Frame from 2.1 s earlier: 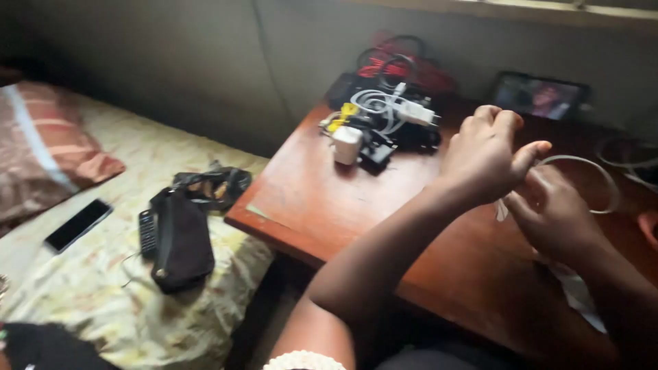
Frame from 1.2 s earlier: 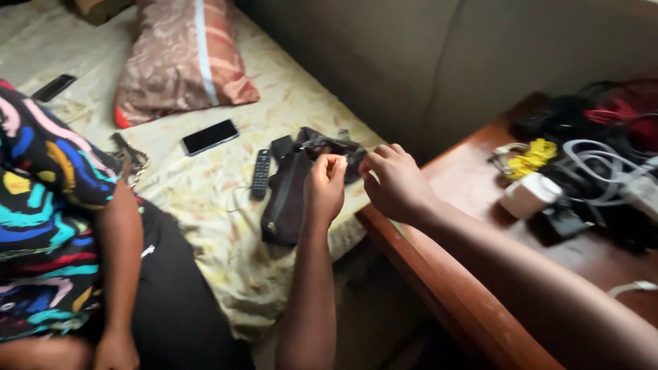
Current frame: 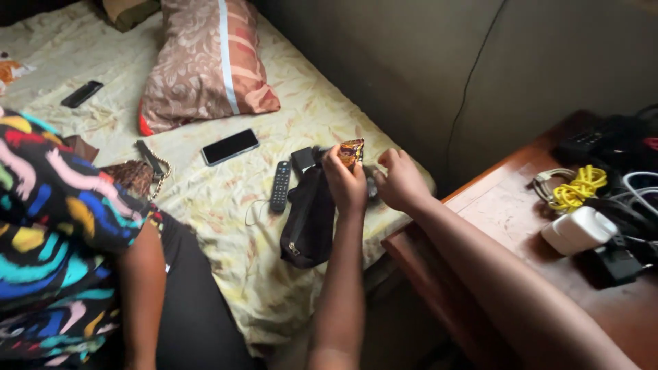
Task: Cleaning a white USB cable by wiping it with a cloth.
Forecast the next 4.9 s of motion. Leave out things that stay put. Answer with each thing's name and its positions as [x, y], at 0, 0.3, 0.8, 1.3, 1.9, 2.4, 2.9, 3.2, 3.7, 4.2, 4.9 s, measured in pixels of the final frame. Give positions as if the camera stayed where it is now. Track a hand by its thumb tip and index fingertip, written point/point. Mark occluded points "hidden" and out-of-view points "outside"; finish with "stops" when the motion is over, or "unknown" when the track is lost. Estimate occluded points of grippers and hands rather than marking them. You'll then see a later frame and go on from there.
orange and brown biscuit packet: [351, 153] [376, 136] [612, 177] outside outside outside outside outside outside outside outside
left hand: [357, 163]/[337, 144] [380, 145]/[367, 122] outside unknown
right hand: [378, 174]/[385, 164] [379, 151]/[389, 139] outside unknown

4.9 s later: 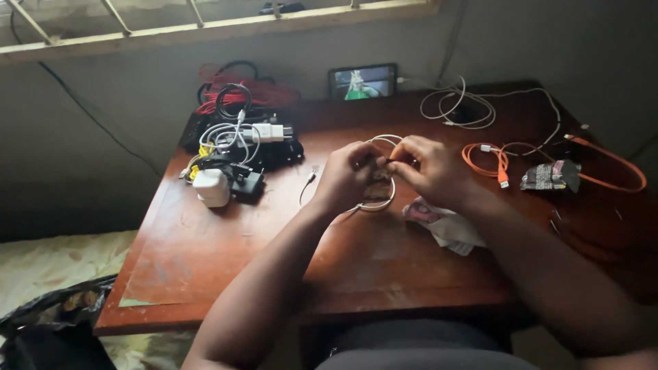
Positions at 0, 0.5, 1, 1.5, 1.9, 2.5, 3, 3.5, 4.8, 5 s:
orange and brown biscuit packet: [378, 183] [379, 192] [380, 181] [377, 173] [362, 161] [313, 144] [370, 178] [372, 170] [376, 197] [373, 199]
torn silver wrapper piece: hidden hidden hidden hidden hidden [417, 150] [412, 186] hidden hidden hidden
golden biscuit: hidden hidden hidden hidden hidden hidden [374, 175] [376, 158] [378, 177] [375, 180]
left hand: [379, 163]/[380, 158] [385, 159]/[387, 162] [376, 148]/[380, 154] [367, 137]/[375, 145] [348, 134]/[358, 139] [292, 122]/[306, 123] [370, 142]/[374, 153] [349, 136]/[359, 141] [375, 200]/[375, 184] [370, 204]/[370, 188]
right hand: [390, 169]/[396, 161] [395, 166]/[400, 164] [390, 164]/[391, 165] [392, 157]/[393, 159] [388, 166]/[391, 166] [432, 138]/[435, 139] [411, 154]/[404, 146] [386, 172]/[392, 168] [385, 189]/[390, 186] [382, 191]/[387, 187]

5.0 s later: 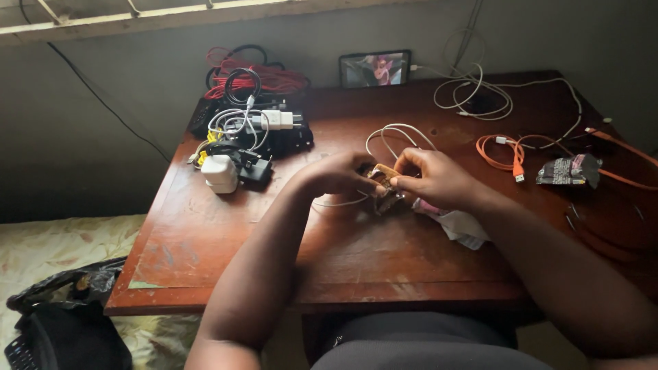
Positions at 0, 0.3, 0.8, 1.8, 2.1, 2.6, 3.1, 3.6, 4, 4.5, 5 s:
orange and brown biscuit packet: [383, 190] [384, 190] [387, 192] [384, 192] [387, 188] [389, 235] stops
pink and white cloth: [454, 223] [454, 223] [454, 223] [454, 223] [454, 223] [454, 223] [454, 223] [454, 223] [454, 223] [454, 223] [465, 212]
golden biscuit: [386, 171] [388, 171] [389, 170] [388, 168] [390, 158] [442, 180] hidden hidden hidden hidden hidden
left hand: [379, 196]/[380, 179] [384, 192]/[381, 175] [386, 178]/[387, 177] [384, 176]/[380, 181] [384, 166]/[385, 178] [390, 222]/[394, 214] [400, 207]/[392, 198] [401, 179]/[399, 177] [422, 107]/[409, 128] [367, 182]/[359, 170] [355, 188]/[347, 187]
right hand: [393, 182]/[397, 179] [389, 185]/[390, 178] [389, 181]/[395, 175] [388, 176]/[397, 172] [386, 163]/[404, 161] [446, 191]/[450, 171] outside [458, 193]/[463, 146] [574, 8]/[553, 40] [431, 166]/[442, 165] [420, 202]/[434, 196]

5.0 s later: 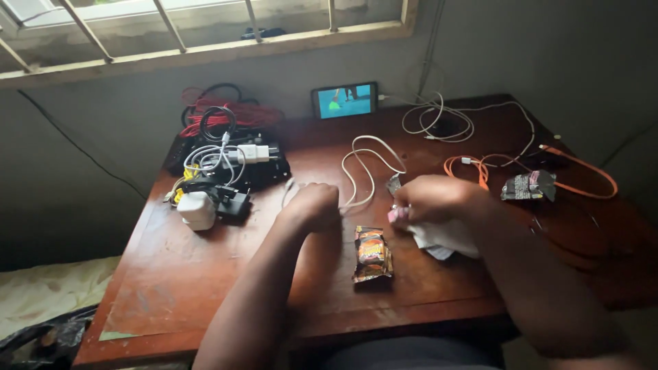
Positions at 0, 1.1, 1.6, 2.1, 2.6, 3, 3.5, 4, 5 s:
white USB cable: [360, 175] [363, 134] [356, 148] [349, 141] [352, 156] [349, 142] [368, 131] [369, 159] [403, 127]
pink and white cloth: [437, 228] [367, 186] [378, 175] [376, 176] [385, 160] [384, 182] [367, 179] [411, 146] [504, 92]
left hand: [334, 211]/[326, 210] [343, 189]/[347, 187] [333, 190]/[337, 190] [364, 180]/[362, 177] [349, 177]/[351, 178] [353, 179]/[350, 181] [353, 180]/[352, 178] [364, 176]/[350, 185] [329, 176]/[328, 192]
right hand: [397, 221]/[409, 214] [376, 191]/[370, 175] [394, 176]/[385, 164] [388, 174]/[378, 166] [389, 145]/[378, 131] [383, 182]/[378, 164] [369, 188]/[359, 167] [408, 153]/[401, 138] [498, 73]/[496, 79]

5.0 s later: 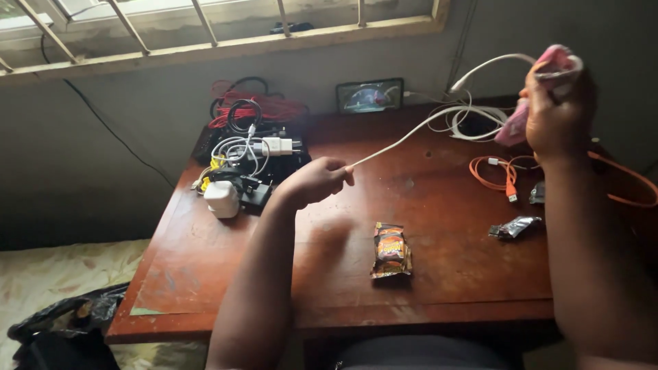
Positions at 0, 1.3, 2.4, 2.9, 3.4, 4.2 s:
white USB cable: [432, 119] [407, 174] [277, 94] [287, 98] [303, 111] [311, 118]
pink and white cloth: [540, 87] [399, 139] [362, 197] [445, 210] [447, 160] [429, 170]
left hand: [351, 168]/[349, 185] [385, 171]/[387, 181] [248, 103]/[264, 108] [263, 103]/[278, 110] [282, 108]/[294, 116] [299, 110]/[304, 119]
right hand: [534, 68]/[532, 74] [419, 143]/[421, 121] [367, 201]/[362, 192] [428, 183]/[423, 176] [457, 135]/[455, 126] [434, 154]/[436, 146]

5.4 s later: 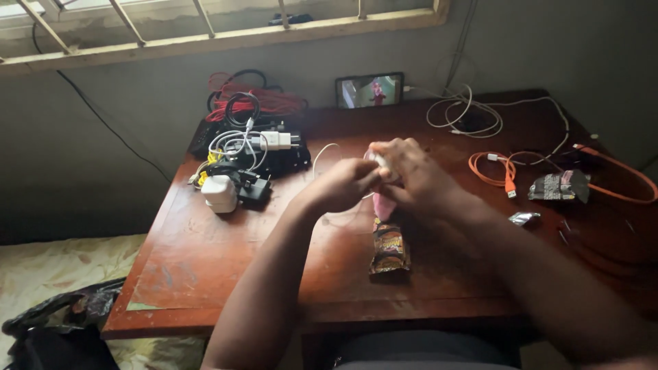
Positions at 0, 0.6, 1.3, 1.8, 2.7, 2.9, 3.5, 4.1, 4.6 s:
white USB cable: [334, 180] [378, 144] [390, 128] [388, 169] [402, 182] [409, 190] [460, 184] [367, 174] [362, 170]
pink and white cloth: [382, 190] [414, 150] [469, 127] [451, 175] [488, 146] [477, 118] [381, 179] [392, 177] [394, 178]
left hand: [385, 173]/[380, 179] [350, 151]/[344, 167] [318, 131]/[312, 150] [326, 145]/[321, 157] [323, 156]/[314, 174] [344, 159]/[331, 177] [371, 180]/[365, 191] [351, 171]/[336, 189] [340, 173]/[331, 186]
right hand: [378, 186]/[374, 147] [404, 144]/[418, 133] [465, 108]/[480, 98] [440, 165]/[441, 156] [480, 136]/[490, 120] [475, 109]/[501, 81] [377, 192]/[376, 171] [387, 193]/[385, 175] [388, 189]/[388, 168]

